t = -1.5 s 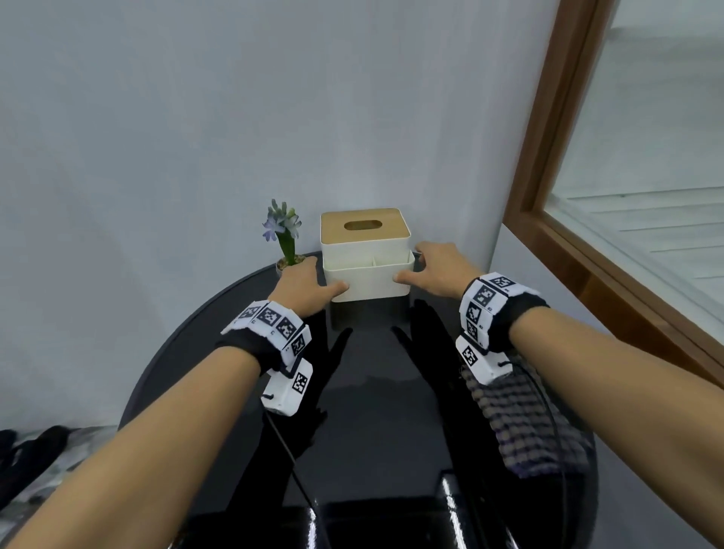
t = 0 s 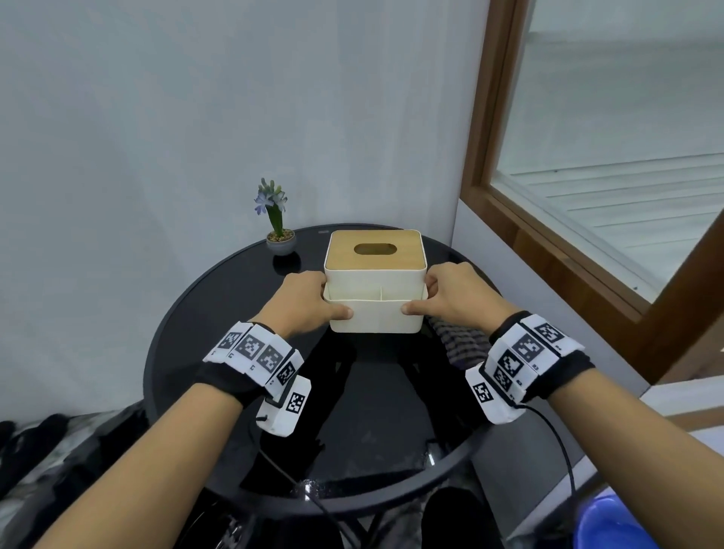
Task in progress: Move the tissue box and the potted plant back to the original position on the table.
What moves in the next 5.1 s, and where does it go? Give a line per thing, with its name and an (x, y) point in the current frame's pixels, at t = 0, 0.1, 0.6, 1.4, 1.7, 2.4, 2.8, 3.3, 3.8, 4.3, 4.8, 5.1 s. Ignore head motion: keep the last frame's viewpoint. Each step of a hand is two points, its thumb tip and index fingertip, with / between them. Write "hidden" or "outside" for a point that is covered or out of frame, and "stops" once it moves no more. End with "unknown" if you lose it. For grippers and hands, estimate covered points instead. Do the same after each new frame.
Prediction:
left hand: (351, 311)/(338, 292) (351, 314)/(338, 293) (351, 319)/(340, 287) (350, 321)/(341, 288) (350, 322)/(341, 290) (352, 323)/(336, 286) (353, 317)/(335, 283) (353, 314)/(334, 281) (353, 316)/(333, 283) (318, 303)/(291, 265) (296, 274)/(269, 250) (291, 262)/(271, 247)
right hand: (401, 308)/(422, 293) (402, 311)/(423, 295) (404, 316)/(421, 289) (403, 320)/(417, 288) (405, 321)/(419, 289) (404, 320)/(418, 285) (409, 307)/(415, 274) (408, 301)/(414, 269) (408, 300)/(414, 268) (378, 274)/(397, 229) (319, 251)/(333, 213) (315, 243)/(331, 212)

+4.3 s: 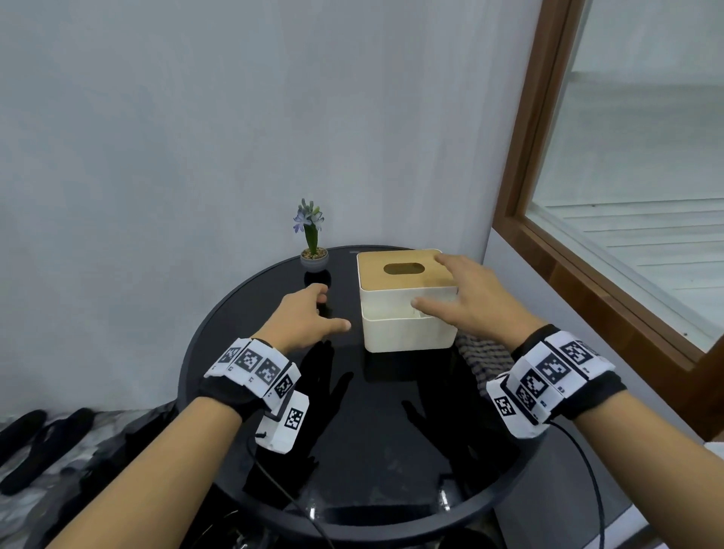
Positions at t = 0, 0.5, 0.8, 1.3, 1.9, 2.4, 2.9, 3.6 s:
small potted plant with blue flowers: (311, 239) (311, 239) (311, 239) (311, 236) (312, 236) (317, 242) (319, 266) (327, 280)
left hand: (350, 322)/(326, 284) (329, 292)/(304, 266) (324, 280)/(305, 264) (328, 267)/(307, 256) (325, 263)/(307, 253) (331, 272)/(312, 257) (332, 302)/(316, 281) (341, 317)/(322, 293)
right hand: (414, 299)/(433, 256) (356, 272)/(371, 236) (352, 263)/(368, 235) (348, 273)/(363, 244) (349, 273)/(367, 248) (350, 274)/(367, 248) (352, 280)/(372, 261) (368, 305)/(384, 272)

